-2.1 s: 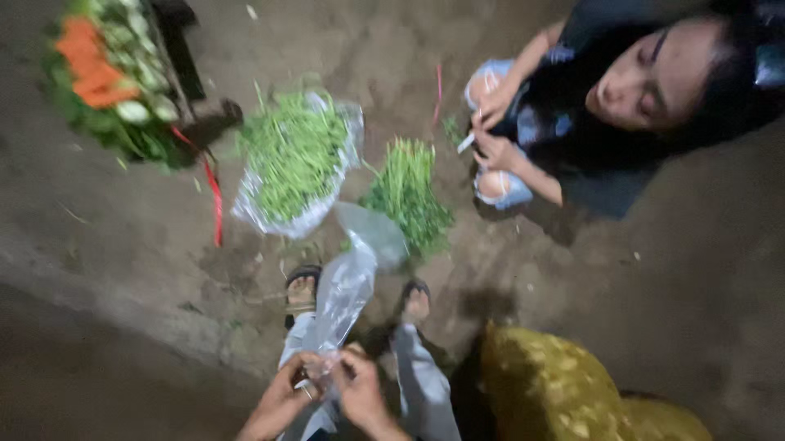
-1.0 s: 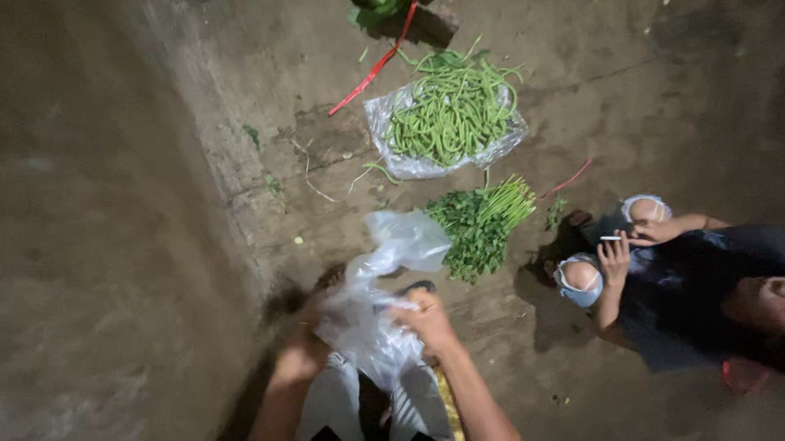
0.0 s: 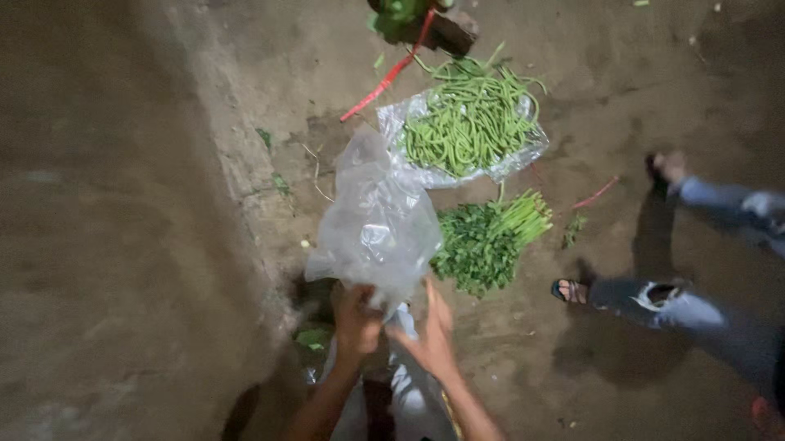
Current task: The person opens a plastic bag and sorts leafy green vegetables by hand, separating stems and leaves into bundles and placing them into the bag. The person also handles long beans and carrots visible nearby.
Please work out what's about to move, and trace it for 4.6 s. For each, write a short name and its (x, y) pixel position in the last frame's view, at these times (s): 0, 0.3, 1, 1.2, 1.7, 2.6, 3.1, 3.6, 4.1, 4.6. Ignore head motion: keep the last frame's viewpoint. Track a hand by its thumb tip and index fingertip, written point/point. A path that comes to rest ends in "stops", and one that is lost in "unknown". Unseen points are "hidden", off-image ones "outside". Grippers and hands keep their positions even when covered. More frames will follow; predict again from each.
large clear plastic bag: (374, 227) (355, 252) hidden outside (367, 288) (352, 285) (377, 281) (430, 259) (406, 280) (413, 292)
left hand: (377, 300)/(375, 283) (268, 318)/(257, 306) unknown
right hand: (396, 323)/(433, 271) (443, 287)/(444, 273) unknown

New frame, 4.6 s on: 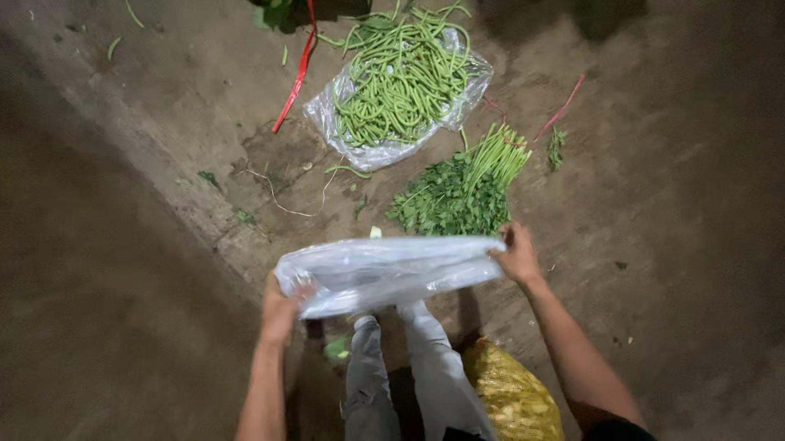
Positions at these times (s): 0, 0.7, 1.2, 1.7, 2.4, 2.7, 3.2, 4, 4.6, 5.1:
large clear plastic bag: (390, 273) (372, 323) (396, 276) (379, 303) (361, 237) (332, 209) (264, 204) (282, 207) (265, 203) (265, 203)
large bunch of leafy celery: (464, 190) (464, 190) (464, 190) (464, 190) (464, 190) (464, 190) (464, 190) (464, 190) (470, 190) (478, 180)
thin red string tie: (561, 108) (561, 108) (561, 108) (561, 108) (561, 108) (561, 108) (561, 108) (561, 108) (561, 108) (457, 176)
left hand: (302, 286)/(291, 264) (253, 337)/(265, 311) (320, 322)/(308, 304) (276, 307)/(288, 299) (373, 304)/(379, 280) (281, 315)/(284, 291) (235, 215)/(227, 211) unknown
right hand: (486, 250)/(499, 225) (451, 270)/(440, 263) (496, 230)/(501, 217) (465, 230)/(451, 240) (378, 282)/(369, 277) (382, 132)/(378, 122) (299, 190)/(300, 182) (363, 211)/(359, 189) (473, 137)/(526, 128) (462, 181)/(460, 152)

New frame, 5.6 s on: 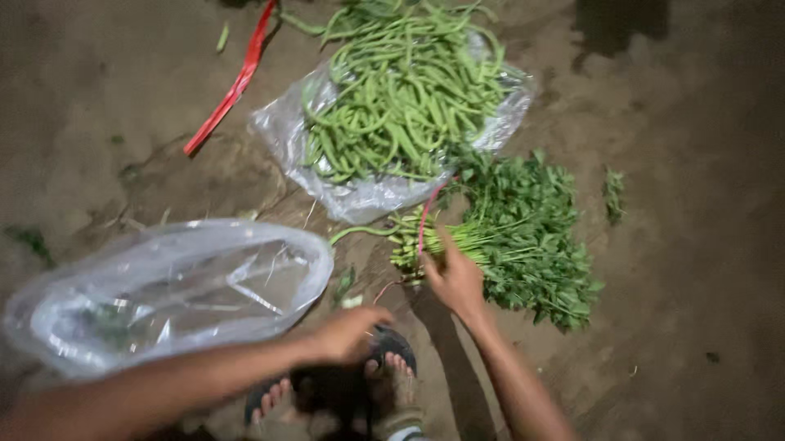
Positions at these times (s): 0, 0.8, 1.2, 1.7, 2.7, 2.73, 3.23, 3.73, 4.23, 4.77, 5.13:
large bunch of leafy celery: (509, 239) (504, 244) (504, 244) (501, 233) (450, 170) (447, 167) (442, 175) (437, 164) (447, 180) stops
small bundle of celery stalks: hidden hidden hidden hidden hidden hidden (489, 164) (298, 247) (113, 327) (81, 194) (148, 256)
left hand: (370, 359)/(380, 339) (396, 326)/(415, 336) (381, 312)/(399, 317) (389, 258)/(401, 221) (355, 271)/(354, 257) (356, 268)/(354, 254) (422, 239)/(444, 175) (427, 237)/(443, 211) (193, 359)/(230, 348) (224, 171)/(245, 153) (180, 247)/(186, 228)
right hand: (424, 261)/(433, 236) (461, 302)/(455, 283) (403, 271)/(400, 249) (491, 234)/(487, 247) (395, 176)/(387, 164) (396, 174)/(390, 163) outside (437, 9)/outside (249, 353)/(215, 343) (385, 251)/(379, 202) (247, 322)/(252, 293)

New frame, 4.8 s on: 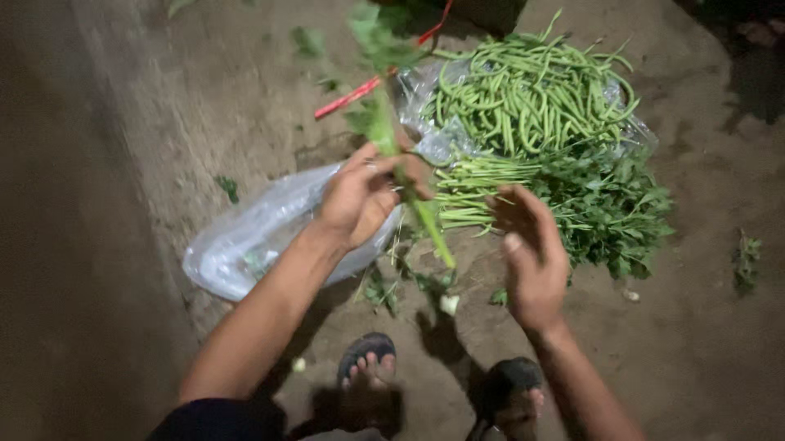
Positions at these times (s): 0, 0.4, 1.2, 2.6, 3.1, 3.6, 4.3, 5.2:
large bunch of leafy celery: (564, 202) (564, 202) (564, 202) (564, 202) (564, 202) (568, 208) (536, 224) (528, 223)
small bundle of celery stalks: (392, 141) (320, 213) (303, 191) (293, 241) (276, 244) stops
left hand: (389, 161)/(405, 150) (321, 221)/(326, 208) (342, 270)/(345, 267) (261, 231)/(244, 211) (357, 286)/(355, 262) (464, 198)/(466, 177) (471, 240)/(476, 247) (452, 260)/(452, 248)
right hand: (512, 245)/(511, 205) (360, 293)/(365, 271) (366, 265)/(365, 259) (359, 226)/(357, 221) (506, 236)/(508, 231) (542, 208)/(554, 209) (480, 243)/(469, 252) (505, 269)/(499, 273)

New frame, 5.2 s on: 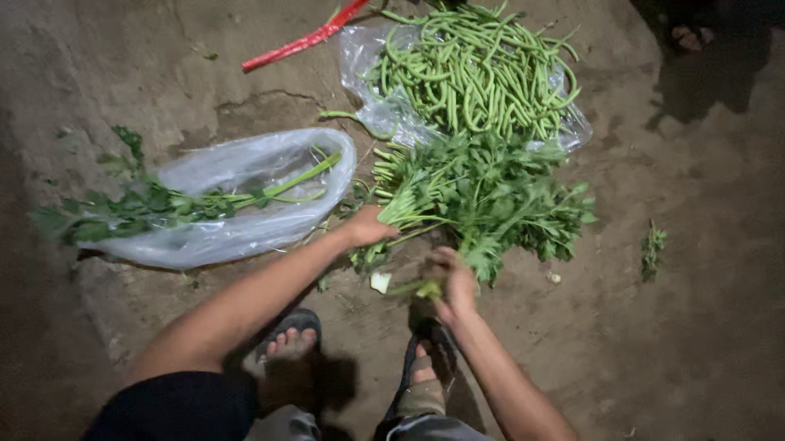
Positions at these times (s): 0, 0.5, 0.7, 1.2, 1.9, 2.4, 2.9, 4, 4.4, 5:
small bundle of celery stalks: (466, 255) (461, 237) (481, 228) (695, 106) (451, 216) (427, 138) (372, 134) (388, 144) (393, 134) (165, 194)
left hand: (396, 235)/(398, 223) (398, 222)/(400, 230) (393, 225)/(397, 224) (407, 219)/(411, 222) (428, 215)/(428, 234) (435, 136)/(455, 138) (389, 135)/(407, 144) (398, 145)/(422, 160) (411, 170)/(420, 157) (132, 153)/(161, 169)
right hand: (446, 245)/(440, 249) (445, 237)/(436, 236) (482, 234)/(467, 230) (671, 121)/(661, 120) (449, 229)/(429, 226) (445, 205)/(425, 213) (425, 193)/(417, 208) (413, 212)/(438, 197) (416, 201)/(430, 163) (338, 193)/(319, 176)

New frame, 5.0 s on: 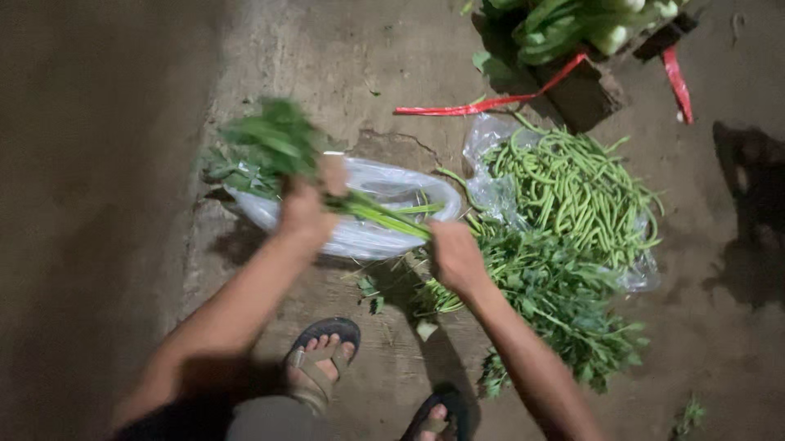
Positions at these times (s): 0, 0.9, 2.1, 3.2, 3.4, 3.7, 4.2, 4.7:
small bundle of celery stalks: (325, 184) (349, 199) stops
small bundle of celery stalks: hidden hidden (471, 328) (480, 338) (484, 291) (485, 242) (458, 281) (429, 291)
left hand: (315, 145)/(324, 164) (389, 252)/(401, 242) (458, 344)/(454, 362) (445, 357)/(447, 375) (468, 310)/(483, 321) (478, 258)/(496, 260) (457, 304)/(473, 311) (422, 323)/(432, 327)
right hand: (433, 241)/(426, 220) (463, 306)/(467, 311) (439, 364)/(423, 362) (596, 296)/(566, 282) (586, 288)/(556, 277) (561, 299)/(550, 296) (504, 268)/(502, 264) (425, 311)/(415, 316)

